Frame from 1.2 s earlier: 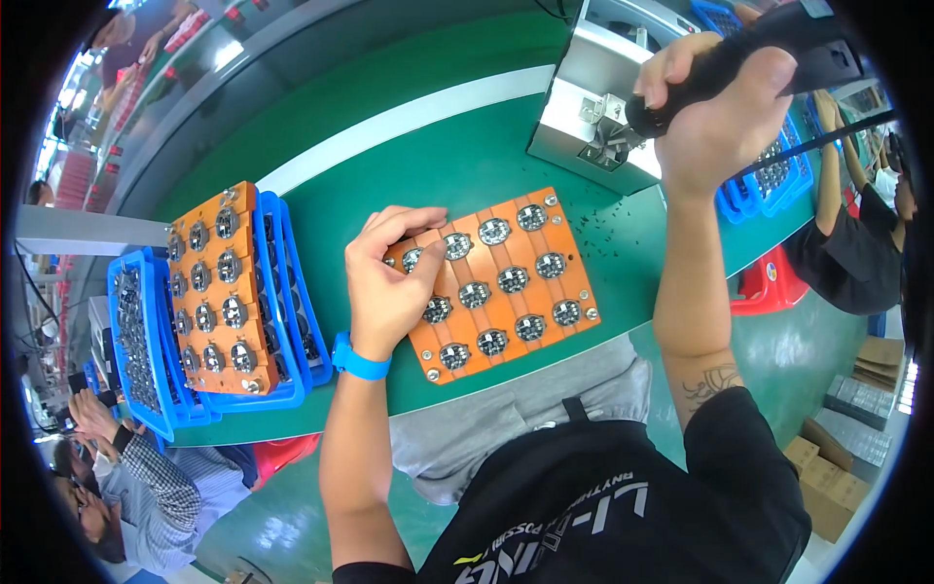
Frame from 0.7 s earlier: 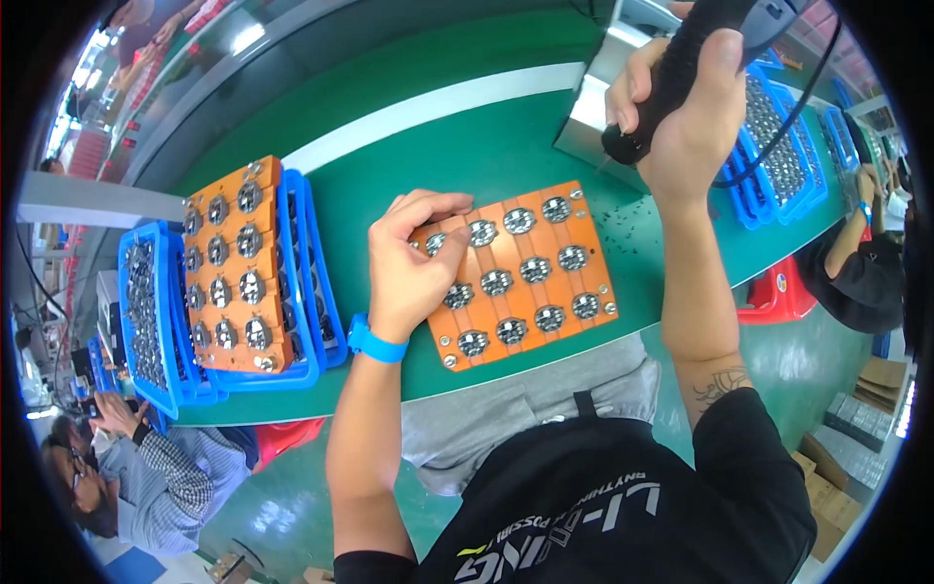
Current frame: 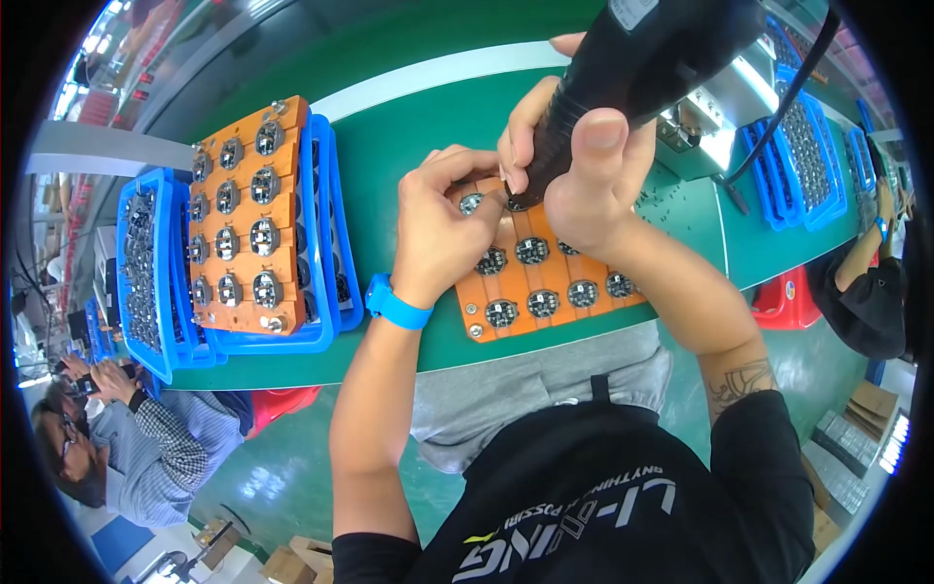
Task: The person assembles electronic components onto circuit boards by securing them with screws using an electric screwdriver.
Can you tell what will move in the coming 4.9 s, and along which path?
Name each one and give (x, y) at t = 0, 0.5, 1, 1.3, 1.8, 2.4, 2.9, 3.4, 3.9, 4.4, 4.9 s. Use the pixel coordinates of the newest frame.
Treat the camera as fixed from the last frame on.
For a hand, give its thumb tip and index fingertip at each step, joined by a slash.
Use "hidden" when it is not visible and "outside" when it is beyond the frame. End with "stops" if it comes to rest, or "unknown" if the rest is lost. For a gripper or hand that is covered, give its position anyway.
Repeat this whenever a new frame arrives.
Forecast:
black electric screwdriver: (620, 73) (572, 40) (819, 84) (799, 63) (608, 48) (564, 68) (517, 49) (806, 43) (790, 58) (574, 52) (538, 62)
left hand: (494, 193)/(506, 171) (493, 192)/(498, 178) (469, 182)/(500, 166) (461, 191)/(495, 163) (459, 193)/(478, 143) (465, 192)/(489, 145) (462, 195)/(483, 159) (462, 200)/(482, 149) (464, 205)/(478, 149) (466, 196)/(480, 148) (463, 196)/(481, 156)
right hand: (616, 125)/(546, 35) (551, 92)/(519, 27) (862, 111)/(799, 28) (832, 66)/(777, 17) (685, 87)/outside (565, 127)/(490, 22) (461, 96)/(458, 54) unknown

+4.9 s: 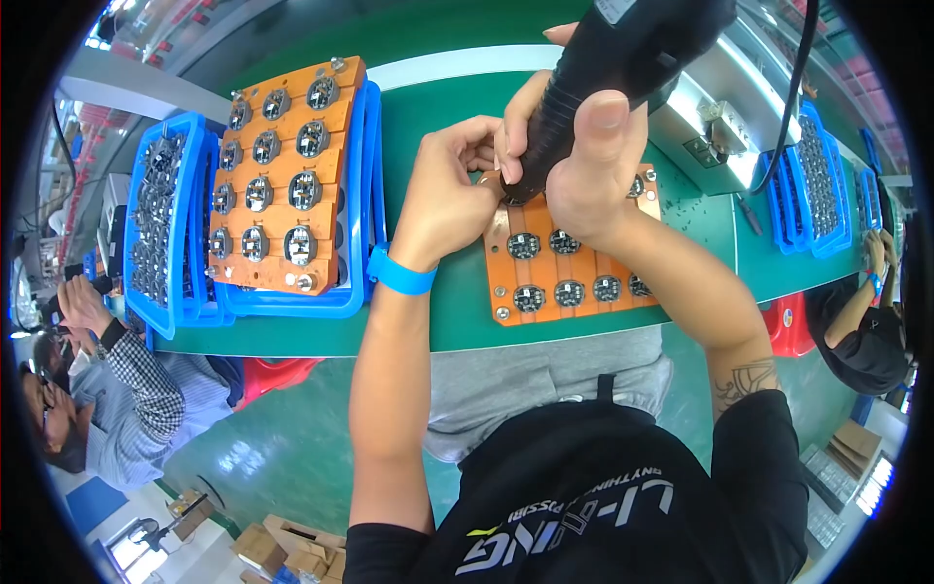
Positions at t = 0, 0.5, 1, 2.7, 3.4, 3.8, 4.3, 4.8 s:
black electric screwdriver: (613, 66) (625, 74) (717, 64) (669, 86) (596, 78) (554, 78) hidden hidden
right hand: (636, 113)/(550, 28) (648, 122)/(558, 31) (831, 148)/outside (801, 118)/(708, 15) (661, 72)/(546, 35) (522, 123)/(517, 73) unknown

